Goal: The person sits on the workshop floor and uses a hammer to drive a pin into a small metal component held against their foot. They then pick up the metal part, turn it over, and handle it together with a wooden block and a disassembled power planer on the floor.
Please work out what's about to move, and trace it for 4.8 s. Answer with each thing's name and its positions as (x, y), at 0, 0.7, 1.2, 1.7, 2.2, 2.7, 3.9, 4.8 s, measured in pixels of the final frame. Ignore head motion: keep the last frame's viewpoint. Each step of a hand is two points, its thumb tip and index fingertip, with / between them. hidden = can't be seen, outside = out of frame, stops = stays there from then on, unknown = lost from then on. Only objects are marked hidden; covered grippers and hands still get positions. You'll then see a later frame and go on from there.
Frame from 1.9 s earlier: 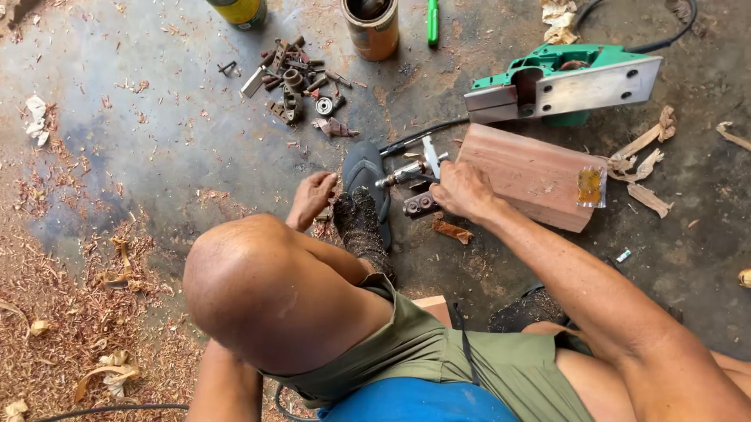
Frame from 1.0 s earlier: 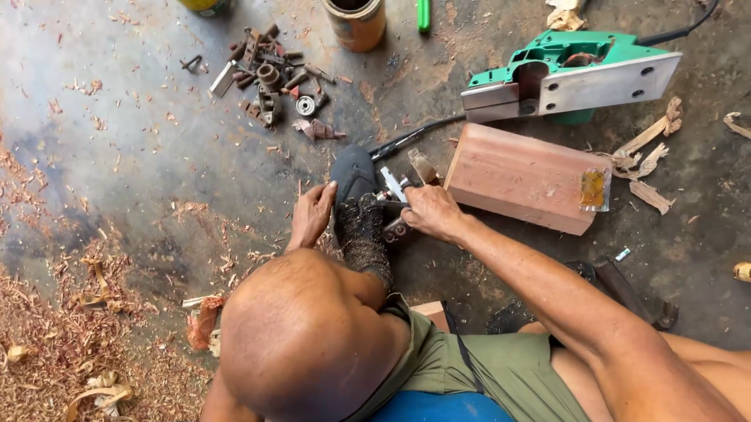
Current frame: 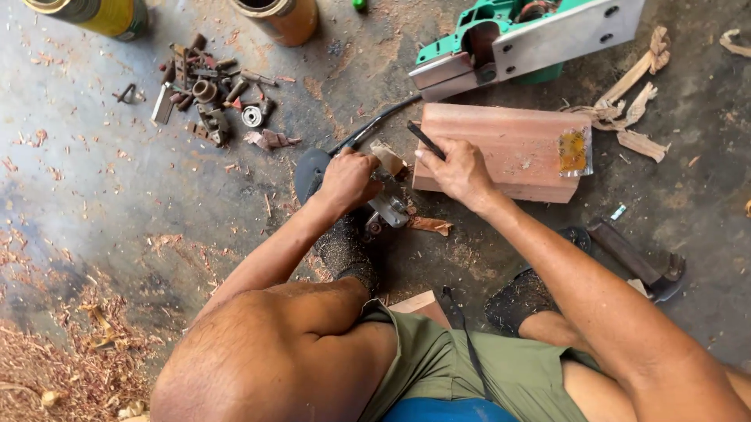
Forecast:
claw hammer: (636, 260) (636, 260) (632, 261) (627, 262) (599, 294) (634, 187) (514, 119) (498, 76)
thin dark metal punch pin: (427, 141) (422, 134) (411, 139) (412, 152) (413, 162) (412, 169) (401, 167) (403, 166)
grey metal cover plate with shaft: (385, 206) (382, 205) (416, 194) stops
left hand: (377, 180)/(371, 170) (399, 170)/(382, 163) (430, 165)/(438, 133) (423, 119)/(438, 111) (420, 174)/(415, 170) (415, 188)/(404, 182) (407, 182)/(400, 180) (408, 180)/(397, 177)
right hand: (419, 155)/(423, 151) (448, 151)/(432, 135) (562, 229)/(554, 207) (655, 245)/(646, 250) (622, 292)/(603, 293) (623, 243)/(618, 252) (495, 166)/(504, 129) (475, 131)/(478, 72)

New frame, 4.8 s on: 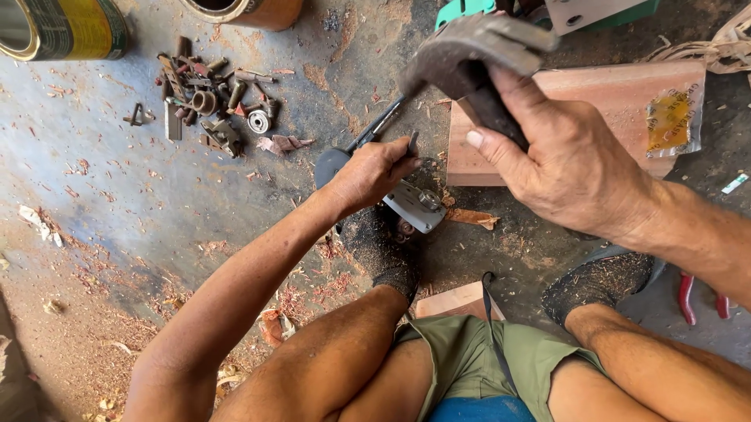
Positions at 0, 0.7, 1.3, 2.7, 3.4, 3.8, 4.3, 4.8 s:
claw hammer: (483, 94) (474, 111) (465, 105) (470, 115) (456, 142) (452, 149) (458, 159) (516, 176)
thin dark metal punch pin: (412, 145) (408, 140) (409, 144) (407, 149) (403, 158) (395, 148) (385, 135) (374, 120)
left hand: (419, 164)/(407, 159) (414, 163)/(403, 157) (413, 164)/(402, 158) (412, 167)/(397, 162) (408, 170)/(396, 165) (406, 172)/(386, 171) (408, 173)/(406, 165) (388, 134)/(385, 128)
right hand: (474, 144)/(467, 58) (472, 148)/(465, 80) (464, 143)/(452, 71) (471, 164)/(448, 93) (469, 180)/(439, 116) (467, 192)/(438, 129) (466, 204)/(450, 129) (520, 213)/(513, 158)

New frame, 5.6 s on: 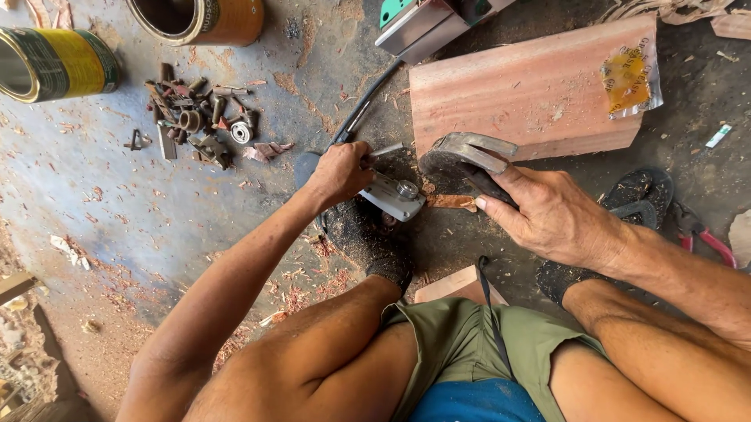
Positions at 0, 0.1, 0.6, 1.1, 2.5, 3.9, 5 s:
claw hammer: (475, 170) (473, 170) (467, 126) (395, 113) (371, 108) (282, 64) (294, 115)
thin dark metal punch pin: (383, 151) (359, 160) (366, 116) (364, 116) (359, 120) (361, 133) (357, 138)
left hand: (370, 174)/(364, 166) (372, 166)/(365, 160) (372, 123)/(384, 127) (361, 99)/(375, 106) (370, 109)/(381, 131) (382, 122)/(369, 147) (376, 130)/(373, 147)
right hand: (487, 207)/(470, 151) (484, 207)/(467, 151) (480, 177)/(461, 115) (403, 163)/(394, 98) (380, 153)/(372, 89) (304, 112)/(246, 45) (344, 170)/(263, 99)

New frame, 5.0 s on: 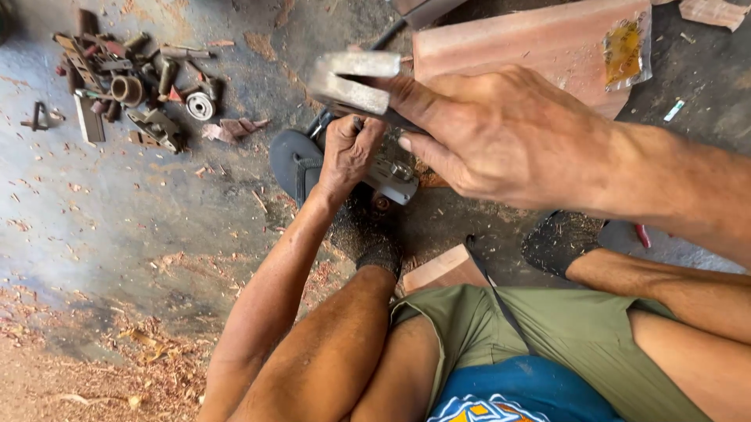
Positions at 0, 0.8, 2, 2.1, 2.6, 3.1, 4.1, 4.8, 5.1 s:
claw hammer: (370, 91) (377, 104) (434, 93) (434, 86) (424, 76) (411, 79) (511, 67) (346, 40) (370, 84)
thin dark metal punch pin: (358, 127) (357, 135) (348, 115) (339, 80) (369, 88) (363, 102) (362, 105) (369, 118) (369, 124)
left hand: (381, 118)/(375, 136) (379, 130)/(378, 142) (371, 121)/(360, 115) (350, 76)/(353, 101) (386, 85)/(390, 113) (378, 91)/(382, 123) (384, 89)/(381, 125) (392, 102)/(383, 134) (391, 110)/(389, 134)
right hand: (412, 156)/(346, 68) (415, 166)/(360, 86) (450, 144)/(426, 60) (452, 139)/(422, 53) (442, 126)/(412, 49) (428, 128)/(403, 55) (380, 70)/(361, 45) (384, 84)/(319, 17) (415, 124)/(344, 47)

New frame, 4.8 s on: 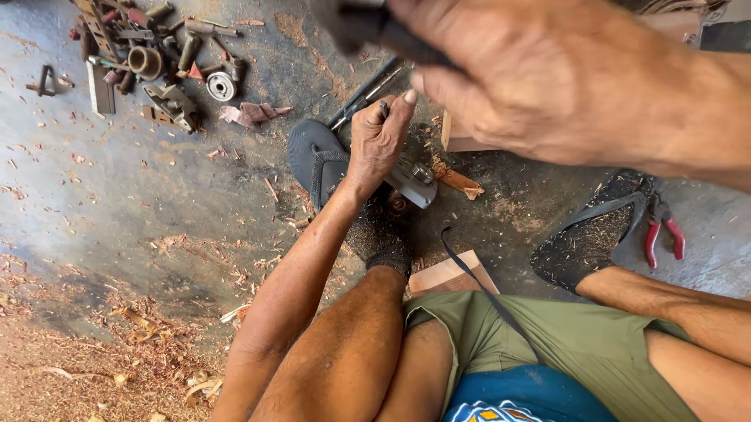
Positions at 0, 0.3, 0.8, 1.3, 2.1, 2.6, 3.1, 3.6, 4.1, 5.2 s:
claw hammer: (393, 33) (407, 80) (426, 71) (427, 99) (489, 111) (497, 116) (497, 103) (470, 74) (464, 67) (433, 40)
thin dark metal punch pin: (384, 111) (383, 118) (381, 123) (378, 125) (374, 142) (385, 124) (383, 77) (386, 83) (383, 84) (378, 81)
left hand: (410, 97)/(396, 129) (408, 105)/(402, 130) (404, 116)/(396, 134) (402, 118)/(403, 130) (393, 153)/(373, 132) (375, 136)/(375, 126) (399, 54)/(400, 91) (401, 65)/(407, 95) (399, 65)/(399, 104) (394, 66)/(398, 102)
right hand: (425, 83)/(368, 5) (448, 127)/(385, 39) (456, 155)/(431, 71) (448, 145)/(414, 69) (508, 150)/(492, 101) (513, 155)/(503, 91) (508, 154)/(499, 75) (482, 118)/(468, 51) (480, 113)/(468, 41) (455, 87)/outside

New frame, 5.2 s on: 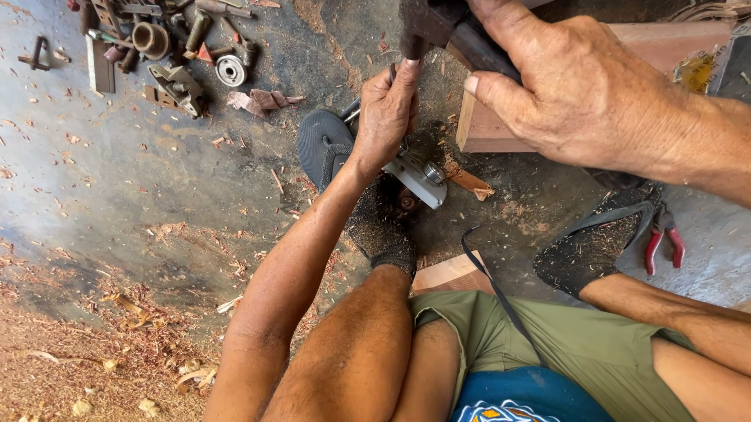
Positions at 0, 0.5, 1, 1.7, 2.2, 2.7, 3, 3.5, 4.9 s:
claw hammer: (464, 38) (469, 34) (603, 120) (435, 42) (474, 39) (525, 23) (479, 76) (532, 95) (671, 166)
thin dark metal punch pin: (392, 76) (391, 76) (401, 81) (404, 90) (402, 94) (404, 100) (405, 105) (373, 104) hidden
grey metal cover plate with shaft: (417, 179) (417, 179) (417, 179) (417, 179) (417, 179) (417, 179) (417, 179) (417, 179) (412, 145)
left hand: (410, 63)/(410, 99) (408, 60)/(409, 98) (427, 68)/(416, 106) (434, 76)/(428, 104) (431, 79)/(415, 114) (433, 88)/(412, 119) (431, 95)/(428, 111) (399, 83)/(397, 113) (404, 172)/(387, 134)
right hand: (481, 87)/outside (479, 80)/(464, 3) (466, 73)/(449, 44) (452, 81)/(422, 20) (492, 85)/(439, 29) (511, 88)/(485, 10) (490, 119)/(436, 37) (521, 147)/(507, 64) (460, 196)/(455, 153)

